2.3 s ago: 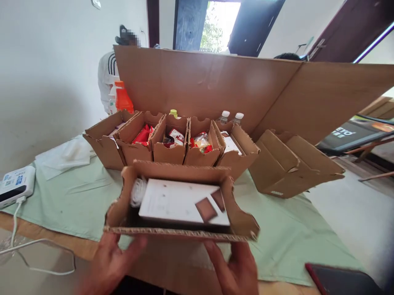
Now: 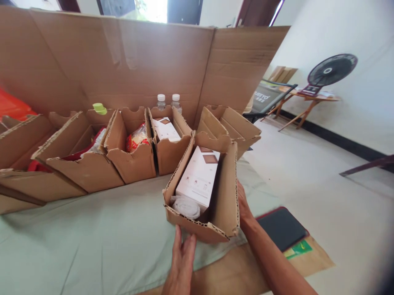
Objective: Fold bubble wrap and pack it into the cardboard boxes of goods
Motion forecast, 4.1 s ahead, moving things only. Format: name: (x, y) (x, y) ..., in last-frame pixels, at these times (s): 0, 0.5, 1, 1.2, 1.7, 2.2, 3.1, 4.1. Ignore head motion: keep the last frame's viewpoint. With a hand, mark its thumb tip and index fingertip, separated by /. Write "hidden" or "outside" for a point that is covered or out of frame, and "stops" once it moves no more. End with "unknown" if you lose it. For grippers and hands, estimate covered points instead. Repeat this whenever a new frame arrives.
bubble wrap strip: (186, 206) (203, 208) hidden hidden hidden hidden hidden hidden
cardboard box with white carton: (203, 188) (213, 183) (211, 163) (210, 155) (202, 139) stops
cardboard box with white carton: (170, 139) (170, 139) (170, 139) (170, 139) (170, 139) (170, 139) (166, 139) (211, 239)
left hand: (208, 281)/(192, 225) (217, 258)/(204, 220) (242, 276)/(227, 219) (235, 236)/(223, 198) (224, 202)/(217, 179) (208, 287)/(220, 255) outside/(213, 283) (151, 242)/(149, 203)

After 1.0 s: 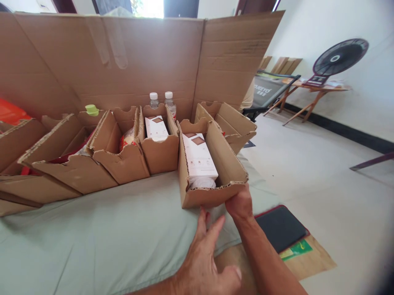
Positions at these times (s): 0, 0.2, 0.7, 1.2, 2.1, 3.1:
cardboard box with white carton: (203, 161) (202, 153) (194, 136) stops
cardboard box with white carton: (159, 139) (159, 139) (159, 139) (159, 139) (155, 138) (193, 240)
left hand: (233, 277)/(220, 218) (226, 235)/(216, 197) (217, 201)/(211, 178) (200, 287)/(212, 255) outside/(204, 284) (136, 243)/(136, 203)

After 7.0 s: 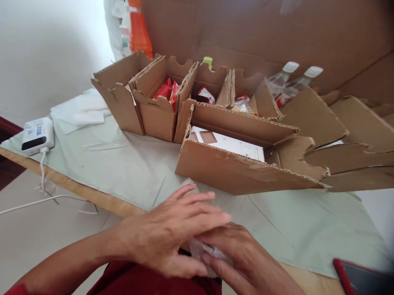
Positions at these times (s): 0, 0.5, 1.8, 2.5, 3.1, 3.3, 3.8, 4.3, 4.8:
bubble wrap strip: (202, 244) (206, 222) (208, 209) (169, 209) (144, 214) (149, 190) (154, 179) (152, 181) (149, 185)
left hand: (203, 266)/(229, 225) (150, 191)/(158, 192) (161, 182)/(157, 177) (135, 158)/(137, 153) (116, 202)/(136, 188) (124, 222)/(136, 197) (136, 195)/(138, 172) (138, 196)/(144, 184) (136, 200)/(142, 186)
right hand: (205, 251)/(190, 245) (264, 239)/(262, 240) (257, 223)/(259, 205) unknown

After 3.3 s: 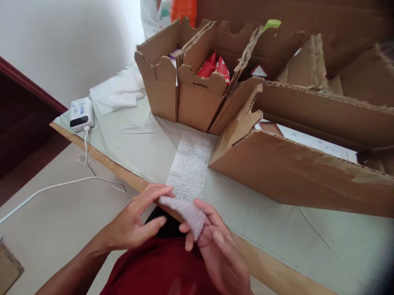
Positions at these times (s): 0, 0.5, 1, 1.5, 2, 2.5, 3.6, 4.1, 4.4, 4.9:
bubble wrap strip: (187, 184) (189, 173) (188, 175) (186, 179) (188, 172) (194, 216) hidden outside (385, 178) outside
left hand: (160, 211)/(172, 190) (169, 186)/(173, 163) (172, 188)/(179, 176) (170, 192)/(178, 178) (165, 189)/(166, 177) (191, 220)/(194, 188) (221, 217)/(222, 204) (213, 218)/(219, 208) (215, 221)/(222, 212) (218, 171)/(208, 148)
right hand: (216, 228)/(196, 200) (196, 211)/(186, 198) (204, 197)/(197, 188) (201, 202)/(195, 191) (200, 187)/(193, 177) (206, 228)/(214, 189) unknown

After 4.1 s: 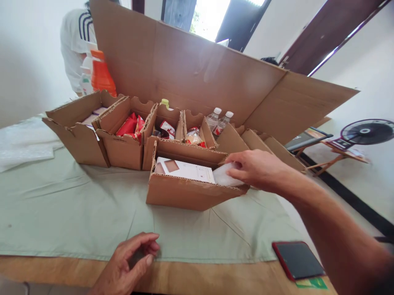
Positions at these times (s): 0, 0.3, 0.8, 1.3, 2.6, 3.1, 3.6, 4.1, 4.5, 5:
cardboard box with white carton: (191, 178) (191, 178) (191, 178) (178, 208) (212, 214) (244, 219) (247, 218) (249, 197) (235, 177) (222, 152)
bubble wrap strip: (227, 175) (218, 178) (220, 180) (219, 208) hidden (264, 224) (264, 230) (256, 221) (237, 196) hidden
left hand: (149, 254)/(156, 238) (151, 256)/(158, 241) (143, 205)/(136, 184) (143, 223)/(135, 206) unknown
right hand: (232, 170)/(227, 170) (219, 176)/(217, 180) (238, 204)/(236, 188) (214, 231)/(215, 207) (248, 212)/(242, 201) (284, 253)/(274, 233) (271, 240)/(257, 233) (259, 233)/(253, 234) (240, 209)/(237, 213) (225, 175)/(224, 182)

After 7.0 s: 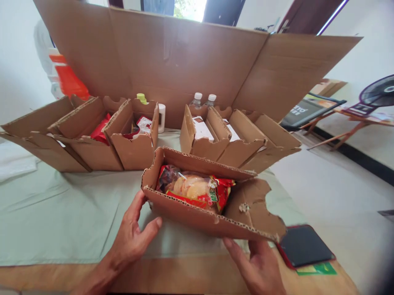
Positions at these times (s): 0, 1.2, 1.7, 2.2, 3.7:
cardboard box with yellow and red snack bag: (206, 199) (220, 165) (214, 166) stops
left hand: (159, 212)/(154, 186) (173, 216)/(171, 181) (151, 210)/(156, 190) (72, 217)/(78, 200) (2, 232)/(56, 196)
right hand: (227, 235)/(229, 223) (228, 197)/(231, 195) unknown

